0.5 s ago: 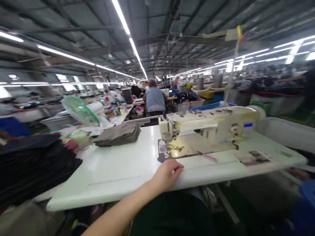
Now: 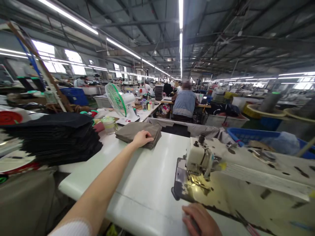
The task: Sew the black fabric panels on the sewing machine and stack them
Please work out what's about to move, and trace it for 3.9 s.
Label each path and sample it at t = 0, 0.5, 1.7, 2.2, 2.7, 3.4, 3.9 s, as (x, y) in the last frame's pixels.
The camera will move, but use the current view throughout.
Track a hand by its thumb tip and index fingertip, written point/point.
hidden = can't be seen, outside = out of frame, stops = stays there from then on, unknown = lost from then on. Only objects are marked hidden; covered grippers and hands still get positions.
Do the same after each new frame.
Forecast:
black and olive fabric panel: (137, 131) (139, 131) (174, 193) (179, 200) (180, 203) (174, 196) (171, 200)
left hand: (153, 138)/(150, 138) (150, 130)/(146, 135) unknown
right hand: (187, 220)/(182, 214) (188, 210)/(184, 209) outside/(187, 228) outside outside/(193, 235) (193, 206)/(194, 193) (191, 205)/(187, 199)

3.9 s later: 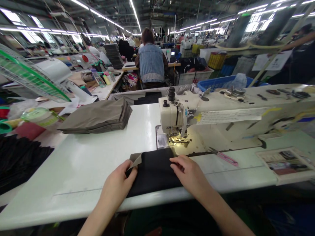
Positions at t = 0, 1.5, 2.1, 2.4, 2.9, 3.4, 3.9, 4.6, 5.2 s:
black and olive fabric panel: (154, 171) (153, 174) (153, 174) (152, 175) (161, 177) (148, 158) (148, 156) (149, 154) (148, 151)
left hand: (134, 167)/(134, 172) (129, 163)/(128, 168) (130, 163)/(129, 166) (140, 167)/(149, 162) (160, 177)/(160, 159) (168, 167)/(170, 148) (169, 165)/(171, 147) (166, 172)/(177, 160) (167, 182)/(176, 168)
right hand: (173, 165)/(169, 162) (173, 165)/(171, 164) (173, 165)/(171, 164) (169, 167)/(157, 162) (177, 178)/(170, 166) (174, 159)/(169, 151) (173, 158)/(168, 150) (181, 161)/(171, 156) (181, 173)/(171, 168)

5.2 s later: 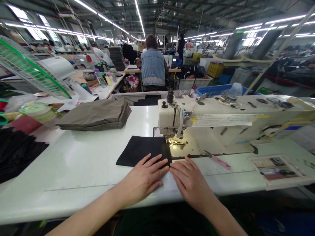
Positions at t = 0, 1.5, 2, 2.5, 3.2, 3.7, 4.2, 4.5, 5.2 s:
black and olive fabric panel: (145, 151) (143, 130) (140, 130) (133, 142) (157, 163) (154, 166) (149, 158) (148, 157) (146, 155)
left hand: (162, 182)/(171, 169) (160, 149)/(166, 141) (160, 147)/(163, 136) (144, 146)/(151, 141) (143, 170)/(151, 153) (157, 166)/(158, 153) (163, 163)/(166, 147) unknown
right hand: (176, 174)/(166, 169) (171, 159)/(166, 150) (172, 160)/(168, 152) (178, 163)/(176, 157) (144, 167)/(142, 152) (170, 168)/(166, 155) (169, 160)/(165, 152) (169, 159)/(165, 151) (172, 165)/(167, 159)

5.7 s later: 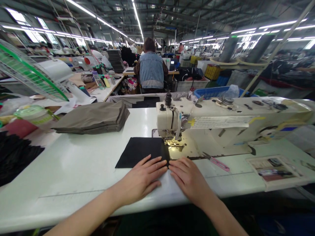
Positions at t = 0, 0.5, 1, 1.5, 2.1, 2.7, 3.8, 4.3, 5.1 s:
black and olive fabric panel: (144, 152) (142, 137) (141, 133) (139, 135) (146, 114) hidden hidden hidden hidden
black and olive fabric panel: (93, 116) (93, 116) (93, 116) (93, 116) (93, 116) (86, 117) (149, 171) (147, 163) (150, 171)
left hand: (161, 184)/(170, 169) (160, 157)/(165, 148) (159, 154)/(165, 144) (158, 156)/(164, 146) (134, 132)/(135, 127) (106, 121)/(102, 124) (138, 224)/(144, 231) (131, 152)/(129, 159) (134, 162)/(133, 166)
right hand: (172, 173)/(167, 168) (168, 152)/(166, 149) (170, 162)/(166, 154) (170, 162)/(166, 155) (169, 164)/(166, 157) (168, 165)/(166, 157) (169, 208)/(157, 184) (167, 161)/(166, 155) (173, 162)/(168, 160)

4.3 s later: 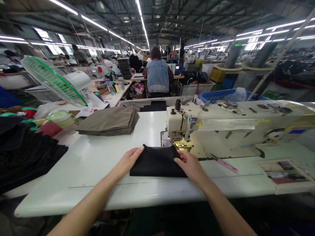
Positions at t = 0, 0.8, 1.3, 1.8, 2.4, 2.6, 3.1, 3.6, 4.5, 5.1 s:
black and olive fabric panel: (157, 161) (161, 168) (160, 168) (161, 171) (162, 168) (163, 170) (154, 160) (154, 157) (153, 147) (151, 134)
left hand: (145, 150)/(142, 157) (146, 160)/(145, 163) (147, 157)/(144, 162) (142, 159)/(140, 164) (156, 165)/(161, 158) (162, 171)/(164, 156) (173, 166)/(175, 151) (173, 164)/(174, 149) (170, 168)/(177, 161) (169, 149)/(173, 143)
right hand: (176, 159)/(175, 154) (182, 161)/(177, 159) (180, 161)/(177, 159) (180, 162)/(177, 161) (170, 163)/(164, 157) (173, 168)/(168, 157) (177, 162)/(173, 154) (176, 161)/(172, 153) (180, 164)/(175, 161) (178, 155)/(175, 152)

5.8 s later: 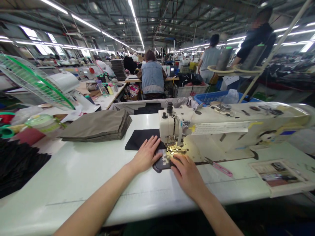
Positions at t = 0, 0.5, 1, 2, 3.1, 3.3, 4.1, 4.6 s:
black and olive fabric panel: (144, 139) (145, 135) (147, 165) (148, 165) (145, 144) (144, 140) (144, 140) (142, 131)
left hand: (161, 154)/(162, 143) (137, 141)/(140, 135) (144, 175)/(149, 169) (165, 168)/(169, 154) (162, 162)/(169, 156) (162, 156)/(168, 150) (161, 153)/(166, 147) (150, 151)/(149, 140)
right hand: (174, 166)/(170, 160) (176, 169)/(173, 164) (160, 172)/(157, 161) (171, 168)/(167, 161) (171, 159)/(168, 159) (171, 158)/(169, 156) (174, 166)/(170, 160) (173, 168)/(171, 161)

